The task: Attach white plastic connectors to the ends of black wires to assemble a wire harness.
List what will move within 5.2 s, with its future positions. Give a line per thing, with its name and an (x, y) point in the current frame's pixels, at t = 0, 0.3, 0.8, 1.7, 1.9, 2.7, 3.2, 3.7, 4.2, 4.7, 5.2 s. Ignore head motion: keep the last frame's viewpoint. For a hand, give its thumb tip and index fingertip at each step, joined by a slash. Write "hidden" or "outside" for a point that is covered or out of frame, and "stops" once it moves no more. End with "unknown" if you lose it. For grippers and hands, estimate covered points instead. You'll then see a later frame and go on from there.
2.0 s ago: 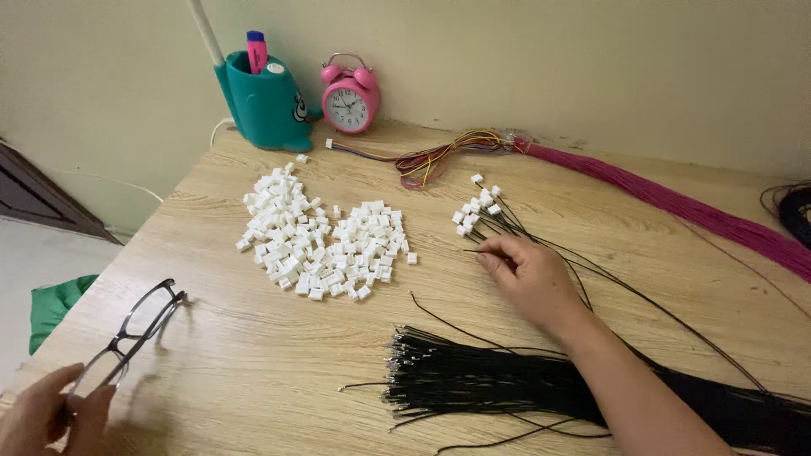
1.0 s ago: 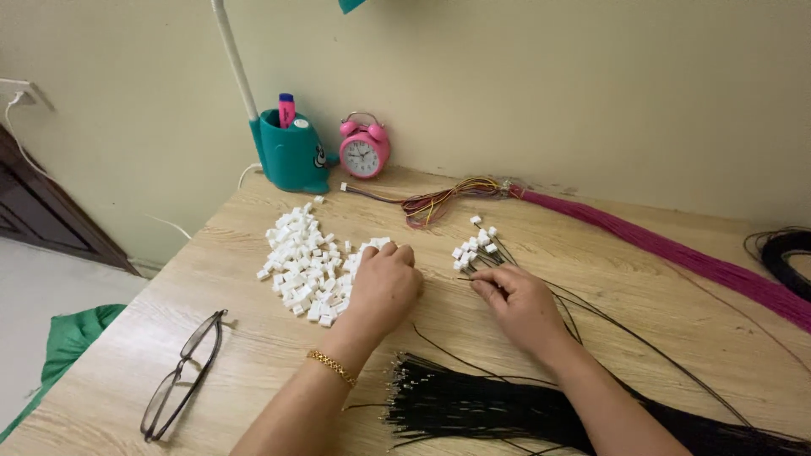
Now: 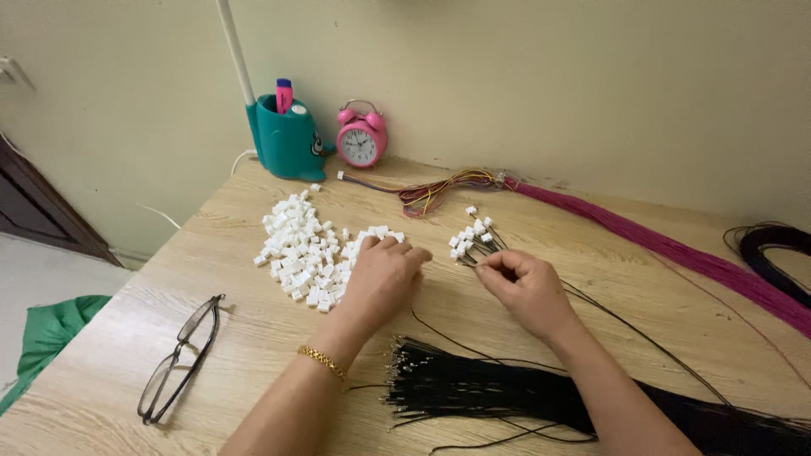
white plastic connector: hidden (443, 257) (447, 262) (447, 268) (447, 269) (447, 269) (451, 270) (454, 268) (457, 269) (453, 253) (450, 254)
single black wire: (437, 334) (437, 334) (437, 334) (437, 334) (437, 334) (437, 334) (437, 334) (437, 334) (437, 334) (437, 334) (442, 309)
left hand: (417, 273)/(422, 266) (440, 257)/(442, 252) (442, 261)/(450, 251) (440, 267)/(448, 260) (441, 268)/(449, 259) (442, 270)/(449, 261) (444, 269)/(449, 265) (448, 268)/(452, 262) (451, 270)/(456, 264) (416, 246)/(419, 228) (420, 259)/(428, 243)
right hand: (480, 272)/(478, 269) (474, 267)/(471, 268) (469, 273)/(468, 279) (469, 282)/(473, 287) (471, 282)/(473, 287) (467, 280)/(468, 279) (470, 277)/(471, 279) (477, 272)/(472, 275) (469, 276)/(466, 279) (492, 275)/(481, 263) (438, 328)/(440, 319)

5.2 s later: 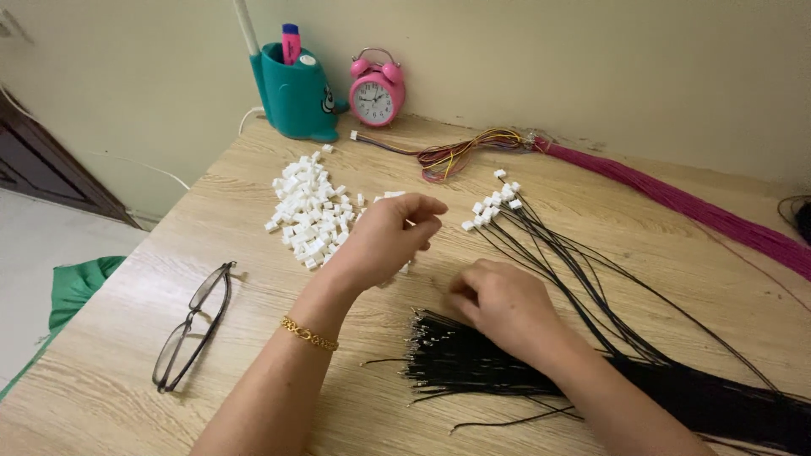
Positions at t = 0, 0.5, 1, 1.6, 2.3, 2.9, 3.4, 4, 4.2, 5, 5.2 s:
single black wire: (462, 283) (463, 258) (468, 253) (479, 244) (471, 248) (473, 251) (472, 254) (471, 253) (470, 253) (473, 246) (495, 241)
white plastic connector: hidden hidden hidden hidden (419, 249) (453, 248) (457, 251) (460, 253) (461, 252) (473, 233) (475, 229)
left hand: (435, 229)/(444, 212) (449, 250)/(450, 250) (460, 251)/(456, 258) (405, 261)/(410, 253) (424, 261)/(428, 245) (458, 264)/(457, 242) (458, 266)/(459, 244) (464, 264)/(464, 243) (466, 263)/(468, 242) (447, 248)/(457, 229) (418, 222)/(432, 206)
right hand: (452, 303)/(455, 292) (477, 265)/(472, 265) (477, 252)/(476, 256) (484, 250)/(481, 248) (480, 253)/(476, 249) (481, 253)/(478, 252) (477, 257)/(480, 259) (476, 254)/(475, 258) (476, 254)/(473, 258) (486, 250)/(480, 246) (514, 245)/(506, 230)

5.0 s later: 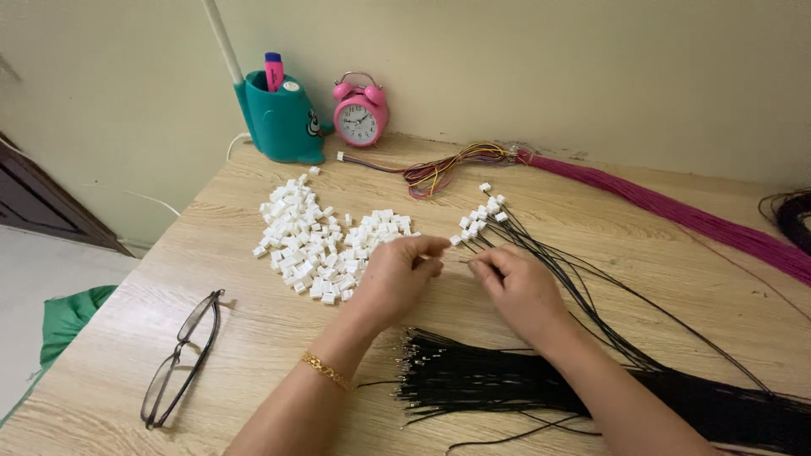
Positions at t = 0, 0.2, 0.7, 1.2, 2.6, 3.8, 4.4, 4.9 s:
single black wire: (463, 262) (485, 255) (484, 262) (484, 262) hidden hidden hidden hidden
small bunch of black wires: hidden hidden hidden (482, 360) (461, 288) (467, 277) stops
left hand: (438, 264)/(447, 245) (408, 240)/(421, 223) (441, 272)/(451, 263) (471, 369)/(461, 353) (445, 241)/(450, 247) (455, 276)/(455, 270) (445, 251)/(451, 229) (443, 229)/(469, 232)
right hand: (476, 265)/(470, 261) (504, 258)/(495, 244) (472, 346)/(474, 343) (498, 364)/(501, 359) (474, 299)/(464, 305) (479, 280)/(460, 284) (479, 282)/(463, 285) (471, 292)/(464, 293)

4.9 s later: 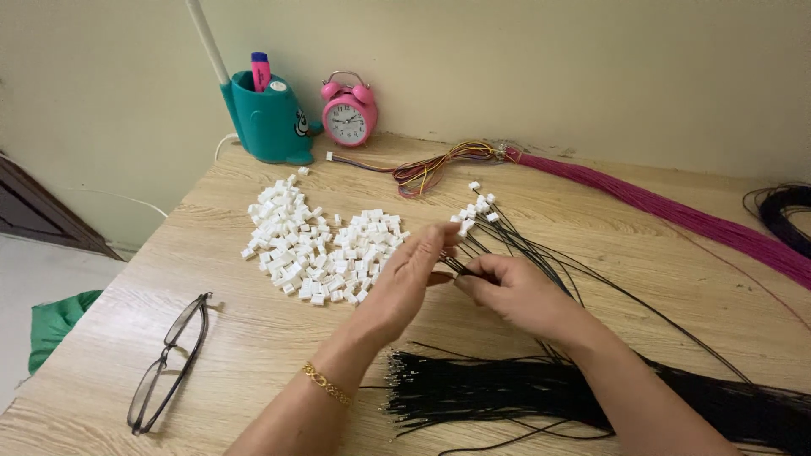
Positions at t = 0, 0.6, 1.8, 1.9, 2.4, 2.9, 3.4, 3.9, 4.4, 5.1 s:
small bunch of black wires: (460, 269) (460, 267) (475, 266) (475, 265) (470, 272) (482, 263) (483, 259) (485, 266) stops
white plastic connector: hidden hidden hidden hidden hidden (419, 236) (427, 249) (436, 263) stops
left hand: (432, 222)/(459, 226) (447, 268)/(444, 274) (388, 253)/(393, 242) (391, 264)/(392, 251) (408, 242)/(406, 221) (423, 245)/(420, 239) (431, 265)/(432, 246) (432, 268)/(439, 252) (440, 268)/(445, 262) (431, 270)/(439, 257)
right hand: (462, 285)/(455, 287) (462, 281)/(454, 279) (460, 274)/(459, 273) (460, 278)/(457, 277) (447, 279)/(462, 292) (458, 266)/(459, 269) (468, 263)/(460, 265) (459, 274)/(458, 274) (462, 278)/(461, 277) (459, 281)/(464, 278)

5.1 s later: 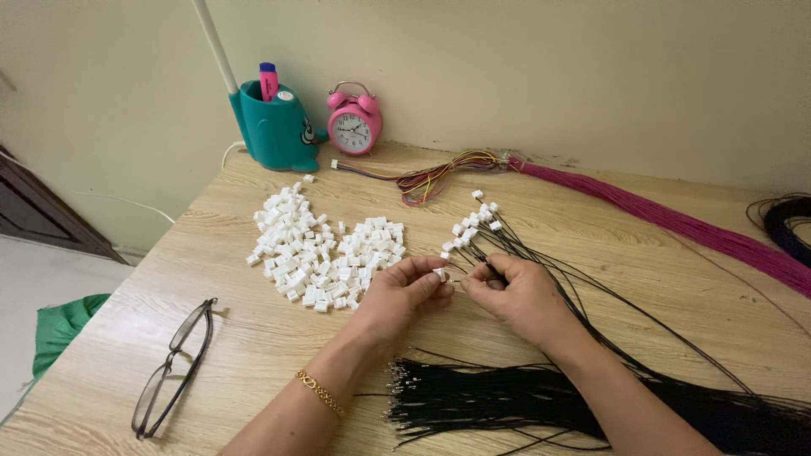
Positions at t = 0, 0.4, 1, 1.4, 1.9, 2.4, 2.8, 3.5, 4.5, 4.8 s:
small bunch of black wires: (494, 272) (493, 272) (486, 276) (490, 252) (486, 258) (471, 271) (476, 265) (472, 285) (477, 271) (491, 262)
left hand: (437, 278)/(445, 264) (439, 279)/(445, 265) (444, 281)/(450, 268) (449, 282)/(450, 269) (449, 281)/(451, 264) (457, 269)/(456, 264) (452, 265)/(453, 259) (403, 238)/(404, 222) (400, 259)/(394, 260) (431, 264)/(433, 256)
right hand: (465, 289)/(470, 286) (466, 289)/(468, 289) (460, 288)/(467, 292) (484, 252)/(478, 269) (475, 266)/(467, 265) (472, 277)/(460, 285) (468, 271)/(467, 286) (467, 288)/(460, 279) (474, 278)/(472, 270) (477, 266)/(476, 254)

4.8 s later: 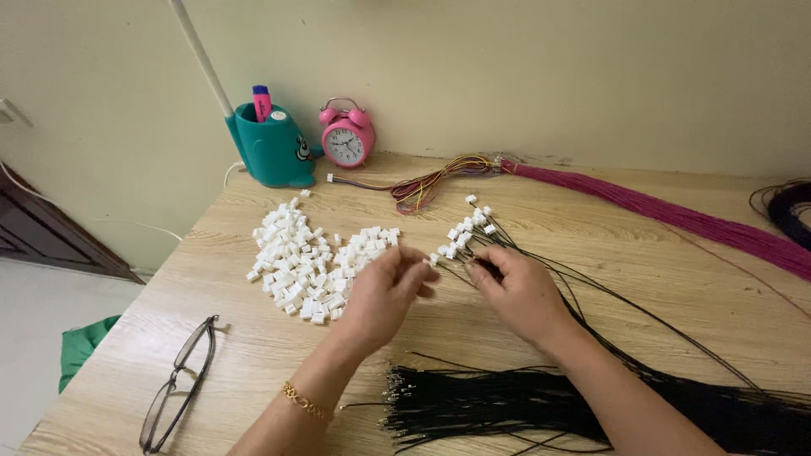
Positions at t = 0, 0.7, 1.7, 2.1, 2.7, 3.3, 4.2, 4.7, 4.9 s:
small bunch of black wires: (485, 266) (480, 277) (480, 279) (478, 279) (475, 280) (477, 279) (484, 251) (452, 285) (471, 269)
white plastic connector: hidden (447, 279) (442, 280) (442, 281) (442, 280) (443, 280) (438, 281) (434, 282) (455, 262)
left hand: (426, 271)/(428, 263) (452, 290)/(452, 272) (436, 286)/(443, 270) (438, 286)/(443, 271) (441, 286)/(446, 271) (440, 284)/(445, 269) (435, 282)/(438, 269) (403, 271)/(414, 247) (379, 253)/(394, 232)
right hand: (471, 271)/(470, 259) (459, 281)/(458, 282) (460, 290)/(463, 287) (458, 289)/(464, 290) (456, 287)/(459, 290) (458, 282)/(460, 289) (472, 256)/(471, 279) (455, 296)/(454, 303) (472, 282)/(475, 289)

